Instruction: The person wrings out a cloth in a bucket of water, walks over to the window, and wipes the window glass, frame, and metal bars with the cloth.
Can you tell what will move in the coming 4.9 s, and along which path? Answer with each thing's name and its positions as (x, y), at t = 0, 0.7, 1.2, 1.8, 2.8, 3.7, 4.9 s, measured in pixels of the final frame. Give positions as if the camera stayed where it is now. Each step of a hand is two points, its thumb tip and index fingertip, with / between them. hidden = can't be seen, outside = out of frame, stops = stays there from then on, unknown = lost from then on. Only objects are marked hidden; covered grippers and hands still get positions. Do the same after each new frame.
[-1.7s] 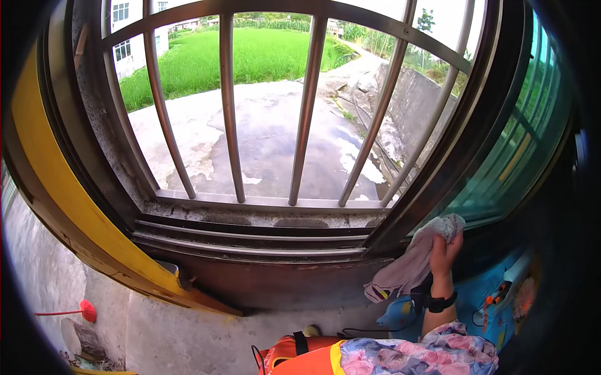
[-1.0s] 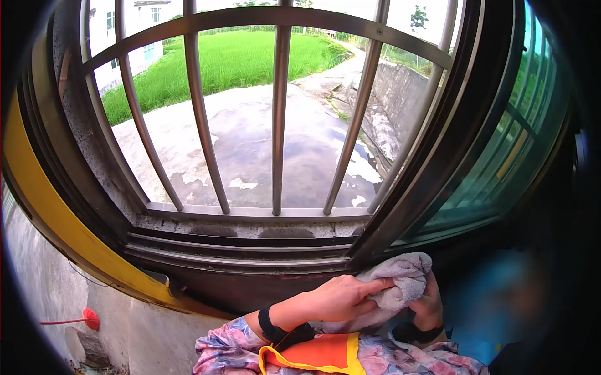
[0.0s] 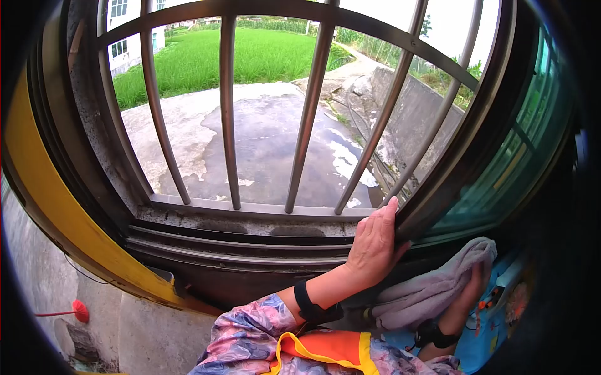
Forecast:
grey striped cloth: (437, 286) (465, 210) (507, 176) (485, 218) (519, 177) (519, 183) (517, 169)
brown-framed sliding window pane: (512, 150) (515, 140) (510, 140) (516, 137) (513, 134) (513, 135) (518, 125)
left hand: (405, 244)/(395, 198) (404, 245)/(397, 205) stops
right hand: (480, 260)/(482, 248) (447, 222)/(466, 206) (536, 63)/(531, 45) (524, 180)/(530, 172) (549, 118)/(551, 104) (547, 130)/(551, 117) (534, 141)/(545, 127)

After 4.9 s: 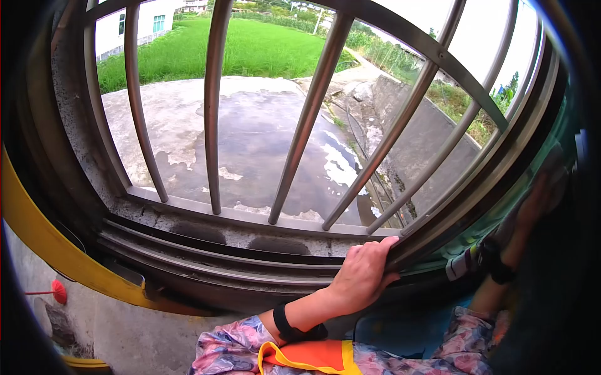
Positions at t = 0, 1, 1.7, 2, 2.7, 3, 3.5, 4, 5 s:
grey striped cloth: (521, 204) (523, 205) (525, 200) (527, 201) (555, 191) (548, 194) (531, 191) (571, 143) hidden
brown-framed sliding window pane: (535, 164) (534, 167) (534, 166) (537, 168) (542, 151) (549, 140) (521, 129) (510, 113) (494, 76)
left hand: (395, 276)/(395, 237) (394, 278)/(395, 237) (394, 278)/(395, 237) (395, 277)/(395, 238) (394, 278)/(396, 240) (393, 279)/(394, 240) (384, 278)/(382, 239) (372, 275)/(366, 237) (359, 279)/(345, 233)
right hand: (542, 178)/(555, 166) (544, 181)/(553, 168) (544, 182)/(553, 168) (545, 181)/(558, 169) (540, 196)/(549, 182) (541, 187)/(547, 178) (496, 203)/(528, 166) unknown

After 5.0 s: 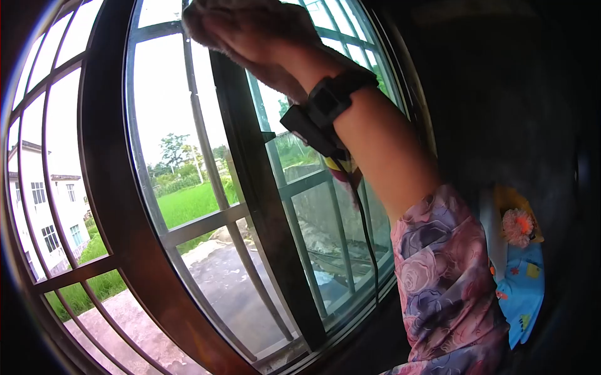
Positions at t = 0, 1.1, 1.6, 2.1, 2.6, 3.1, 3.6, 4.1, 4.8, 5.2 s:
grey striped cloth: (258, 42) (381, 112) (351, 170) (322, 245) (369, 293) (370, 322) (311, 365) (329, 372) (352, 374) (365, 364)
brown-framed sliding window pane: (244, 159) (233, 179) (226, 189) (257, 185) (286, 232) (287, 267) (294, 271) (282, 280) (290, 314) (283, 318)
left hand: outside/(222, 365) outside/(220, 371) outside/(233, 371) outside/(218, 368) outside/(226, 366) outside/(229, 364) outside/(231, 365) (276, 370)/(248, 354) outside/(252, 359) outside/(250, 360)
right hand: (230, 15)/(233, 3) (357, 81)/(349, 77) (305, 205)/(307, 189) (298, 269)/(306, 268) (370, 267)/(365, 257) (363, 303)/(363, 299) (306, 371)/(309, 364) (325, 374)/(327, 367) (355, 366)/(350, 347) (373, 352)/(368, 334)

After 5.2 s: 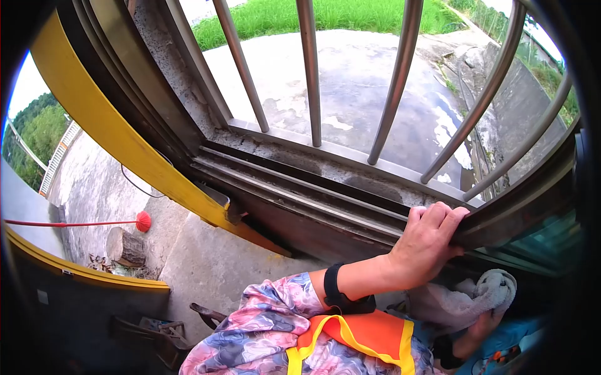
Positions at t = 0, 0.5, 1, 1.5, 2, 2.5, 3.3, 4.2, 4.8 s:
grey striped cloth: (465, 300) (486, 299) (518, 297) (538, 294) (523, 294) (532, 300) hidden hidden hidden
brown-framed sliding window pane: (549, 220) (513, 129) (496, 82) (479, 48) (450, 57) (520, 165) stops
left hand: (452, 249)/(467, 207) (354, 206)/(349, 165) unknown

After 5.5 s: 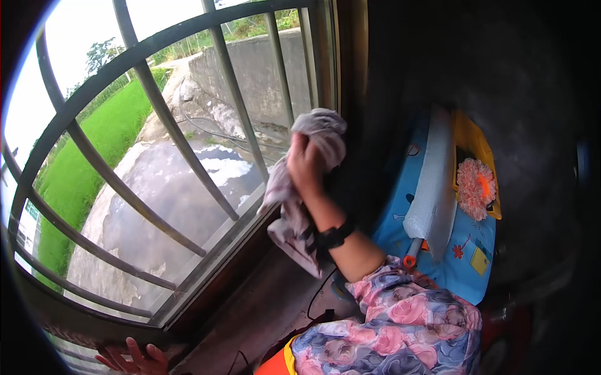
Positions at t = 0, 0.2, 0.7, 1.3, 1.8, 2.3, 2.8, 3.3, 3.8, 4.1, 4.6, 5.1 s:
grey striped cloth: (305, 169) (222, 243) (219, 254) (236, 44) hidden (44, 135) (156, 254) (158, 269) (317, 275) (419, 274) (448, 304) (442, 313)
left hand: (152, 348)/(129, 335) (155, 346)/(131, 333) (153, 349)/(129, 336) (152, 347)/(134, 335) (153, 347)/(142, 335) (152, 345)/(143, 335) outside outside outside outside (303, 348)/(309, 346) (292, 346)/(294, 345)
right hand: (294, 134)/(299, 129) (202, 261)/(195, 246) (201, 277)/(185, 254) (172, 77)/(176, 44) unknown

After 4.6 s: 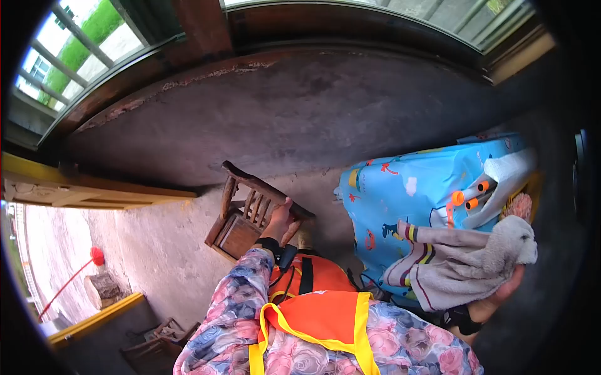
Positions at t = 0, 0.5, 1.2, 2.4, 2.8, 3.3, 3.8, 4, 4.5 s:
grey striped cloth: (470, 262) (450, 271) (447, 249) (449, 250) (455, 247) (447, 245) stops
small wooden slat-back chair: (246, 217) (252, 209) (273, 212) (356, 274) (370, 234) (311, 211) stops
left hand: (286, 196)/(292, 200) (280, 186)/(279, 187) (288, 197)/(287, 201) (324, 207)/(331, 209) (326, 171)/(320, 165) (248, 161)/(243, 165) (251, 158)/(249, 165) stops
right hand: (524, 259)/(517, 235) (492, 258)/(485, 242) (479, 232)/(468, 224) (481, 229)/(470, 221) stops

